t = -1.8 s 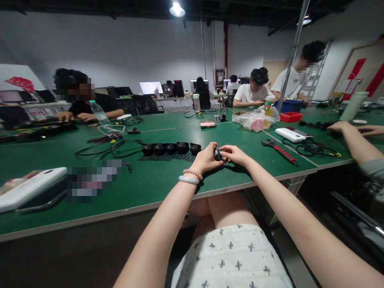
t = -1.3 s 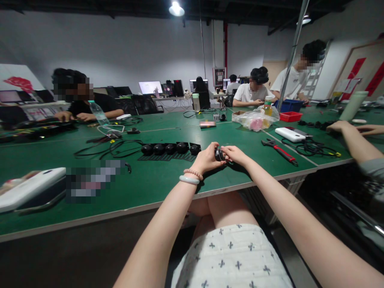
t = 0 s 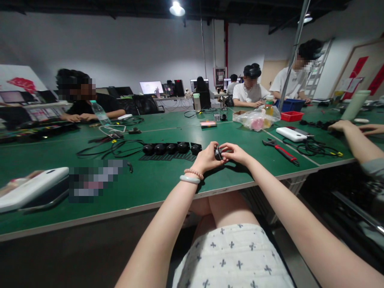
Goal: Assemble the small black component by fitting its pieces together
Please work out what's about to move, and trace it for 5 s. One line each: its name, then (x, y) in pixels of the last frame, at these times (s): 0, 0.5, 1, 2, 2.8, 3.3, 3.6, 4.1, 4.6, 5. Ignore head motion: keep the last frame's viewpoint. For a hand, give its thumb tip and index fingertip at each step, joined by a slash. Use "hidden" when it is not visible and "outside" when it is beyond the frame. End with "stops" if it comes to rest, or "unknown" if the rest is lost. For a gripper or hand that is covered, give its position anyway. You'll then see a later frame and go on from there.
right hand: (222, 156)/(219, 150) (221, 153)/(219, 151) (221, 151)/(221, 154) (221, 158)/(218, 148) (221, 158)/(218, 150) (221, 156)/(218, 154) (220, 153)/(221, 157) (221, 150)/(225, 159) (221, 148)/(224, 159) (224, 145)/(222, 152)

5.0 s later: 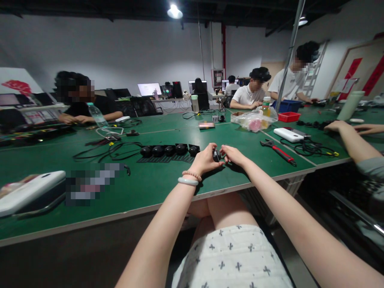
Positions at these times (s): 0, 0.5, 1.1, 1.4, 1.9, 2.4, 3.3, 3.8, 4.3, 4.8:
right hand: (222, 147)/(220, 154) (221, 162)/(217, 149) (221, 161)/(216, 151) (219, 159)/(216, 151) (218, 154)/(218, 155) (218, 150)/(221, 158) (218, 161)/(215, 151) (218, 158)/(216, 149) (218, 157)/(216, 150) (218, 152)/(218, 155)

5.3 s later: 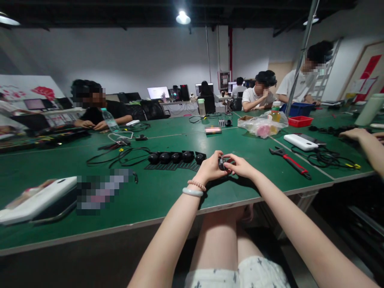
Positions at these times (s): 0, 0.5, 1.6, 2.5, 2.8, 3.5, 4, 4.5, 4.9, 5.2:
right hand: (225, 164)/(223, 160) (226, 173)/(222, 160) (228, 172)/(222, 162) (227, 171)/(222, 162) (226, 170)/(223, 163) (227, 161)/(229, 170) (227, 167)/(226, 159) (227, 171)/(224, 162) (226, 165)/(225, 162) (227, 171)/(226, 162)

